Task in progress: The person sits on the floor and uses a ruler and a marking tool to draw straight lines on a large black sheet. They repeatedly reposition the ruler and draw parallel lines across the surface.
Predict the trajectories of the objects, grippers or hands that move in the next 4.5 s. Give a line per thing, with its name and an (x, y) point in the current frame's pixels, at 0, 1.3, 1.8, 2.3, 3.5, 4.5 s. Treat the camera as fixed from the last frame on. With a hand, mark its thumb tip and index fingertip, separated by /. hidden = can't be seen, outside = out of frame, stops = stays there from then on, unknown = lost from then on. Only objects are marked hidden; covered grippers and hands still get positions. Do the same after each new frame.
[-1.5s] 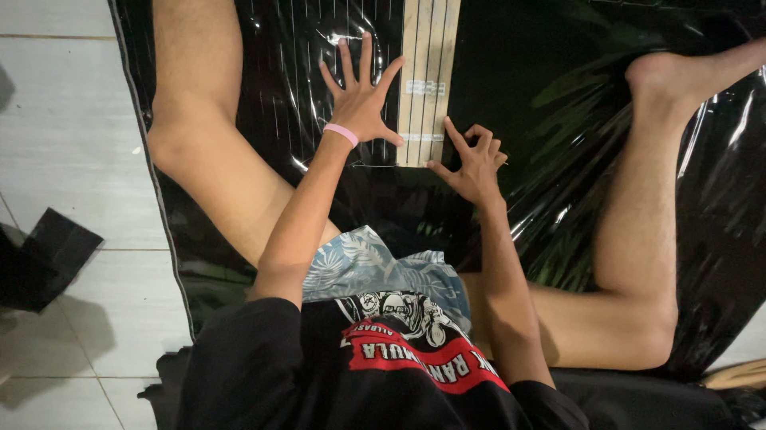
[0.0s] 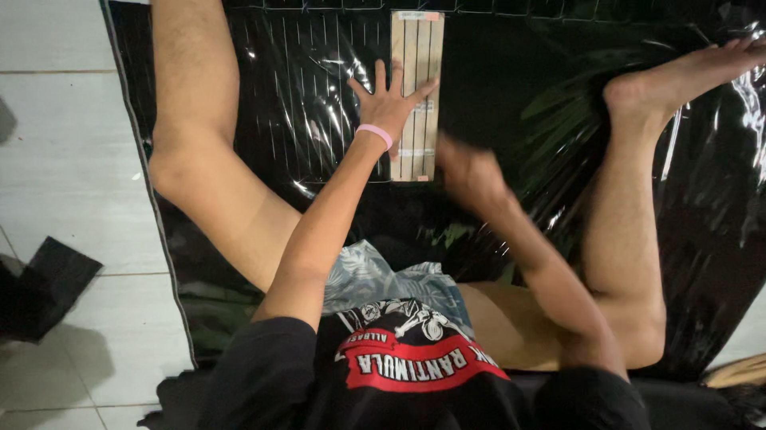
thin marking tool: hidden (445, 100) (433, 178) hidden hidden (410, 187)
left hand: (397, 158)/(434, 80) (396, 157)/(425, 76) (401, 159)/(428, 75) (402, 161)/(410, 77) (404, 160)/(405, 81) (400, 159)/(404, 82)
right hand: (449, 159)/(440, 143) (456, 108)/(446, 96) (454, 179)/(435, 171) (442, 67)/(436, 51) (457, 79)/(443, 66) (422, 194)/(410, 188)

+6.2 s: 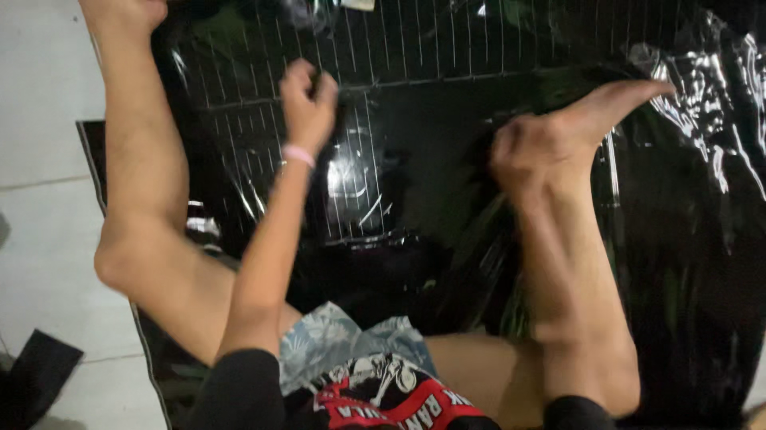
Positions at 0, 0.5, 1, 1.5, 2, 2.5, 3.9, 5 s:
narrow single-slot ruler template: hidden hidden hidden outside (487, 58) (398, 162) (393, 139) (391, 139)
left hand: (329, 84)/(312, 69) (390, 122)/(368, 91) (386, 126)/(365, 95) (385, 130)/(364, 102) (396, 137)/(378, 110) (381, 176)/(365, 146) (387, 186)/(378, 127) (385, 185)/(375, 125)

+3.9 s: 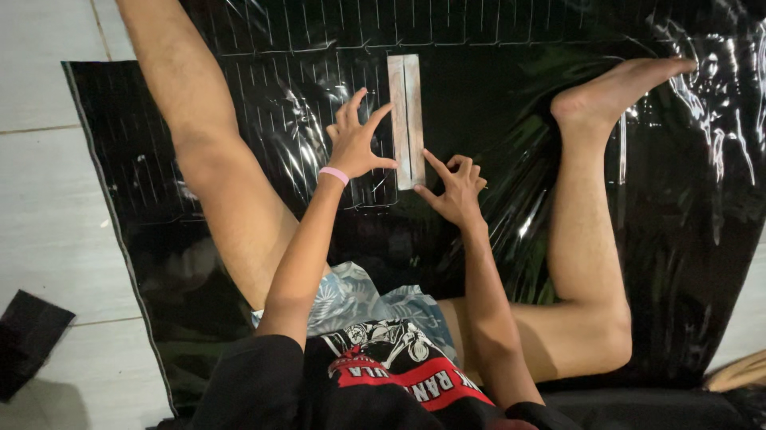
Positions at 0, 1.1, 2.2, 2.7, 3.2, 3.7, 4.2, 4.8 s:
narrow single-slot ruler template: (407, 122) (404, 122) (405, 118) (405, 124) (404, 121) (402, 118) (406, 119) (438, 109)
thin marking tool: hidden hidden hidden (433, 73) (430, 136) (427, 195) (438, 175) (452, 151)
left hand: (396, 173)/(392, 108) (394, 172)/(389, 105) (397, 177)/(403, 100) (396, 184)/(415, 98) (396, 181)/(415, 95) (396, 178)/(413, 94) (401, 177)/(396, 98) (428, 173)/(438, 98)
right hand: (414, 192)/(426, 156) (414, 192)/(423, 156) (424, 180)/(441, 146) (448, 82)/(442, 72) (437, 163)/(422, 151) (438, 195)/(425, 185) (426, 128)/(413, 116) (475, 153)/(464, 148)

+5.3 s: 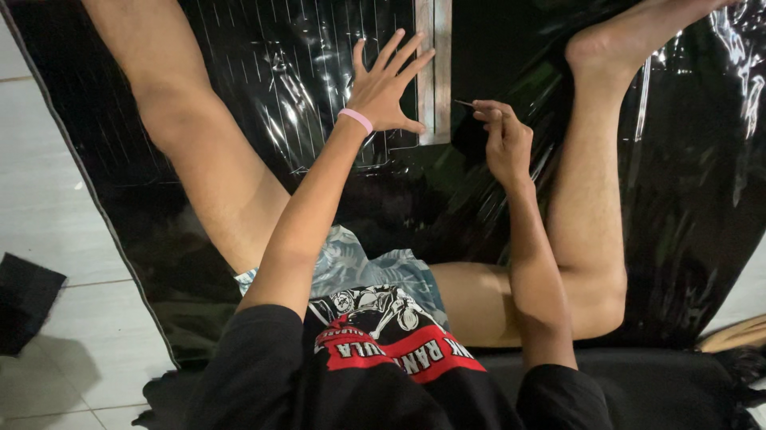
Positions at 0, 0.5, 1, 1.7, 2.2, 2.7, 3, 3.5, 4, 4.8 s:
narrow single-slot ruler template: (434, 66) (433, 66) (429, 66) (430, 66) (430, 66) (445, 64) (462, 58) stops
thin marking tool: (466, 104) (465, 97) outside (429, 149) (439, 15) (475, 93) (488, 95) (491, 84) (489, 75) hidden
right hand: (494, 107)/(481, 102) (493, 102)/(480, 97) (476, 8)/outside (449, 157)/(436, 149) (458, 40)/(448, 22) (501, 99)/(487, 93) (520, 97)/(503, 93) (526, 91)/(511, 85) (521, 83)/(507, 76) (495, 90)/(484, 74)

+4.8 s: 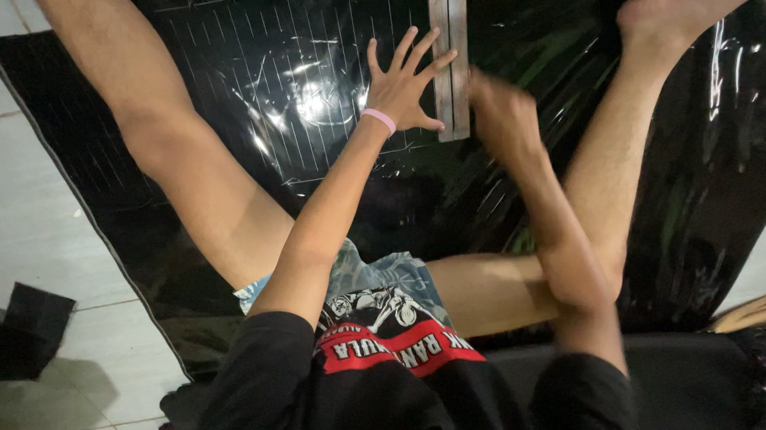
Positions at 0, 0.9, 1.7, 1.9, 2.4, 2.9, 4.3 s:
narrow single-slot ruler template: (450, 66) (446, 64) (477, 54) (475, 57) (472, 56) (471, 60) (469, 62)
thin marking tool: hidden hidden hidden (519, 49) (518, 53) (513, 1) hidden
left hand: (441, 134)/(457, 51) (436, 133)/(433, 39) (466, 123)/(482, 39) (465, 122)/(482, 38) (464, 122)/(479, 38) (462, 125)/(477, 41) (460, 129)/(456, 29)
right hand: (484, 93)/(471, 77) (475, 48)/(459, 32) (550, 78)/(531, 74) (560, 62)/(542, 54) (559, 62)/(541, 54) (533, 13)/(525, 2) (497, 85)/(485, 72)

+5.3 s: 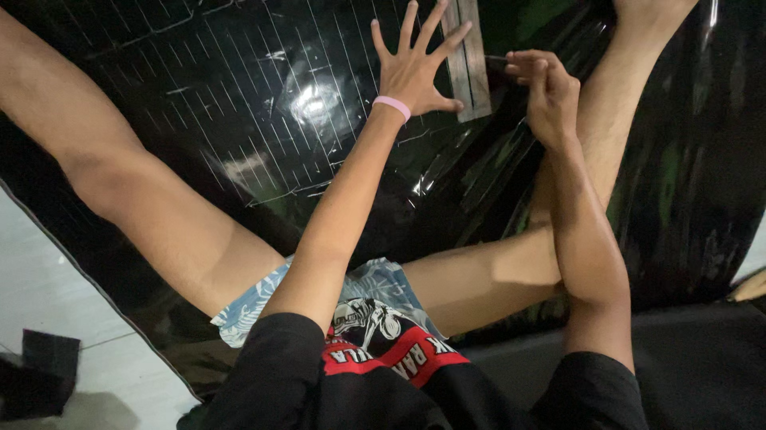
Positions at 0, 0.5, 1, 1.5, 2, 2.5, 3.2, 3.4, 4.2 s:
narrow single-slot ruler template: (464, 49) (465, 48) (465, 53) (464, 53) (464, 54) (465, 55) (308, 168) (292, 168) (295, 135)
thin marking tool: (497, 59) (499, 46) (501, 78) (503, 111) (494, 115) hidden hidden hidden hidden
left hand: (461, 114)/(470, 25) (460, 113)/(469, 24) (460, 117)/(470, 29) (458, 114)/(467, 28) (455, 115)/(466, 29) (457, 117)/(444, 21) (286, 218)/(285, 180) (131, 244)/(110, 236) (212, 313)/(174, 303)
right hand: (538, 57)/(518, 52) (535, 47)/(519, 42) outside (516, 125)/(502, 114) (516, 121)/(498, 115) unknown

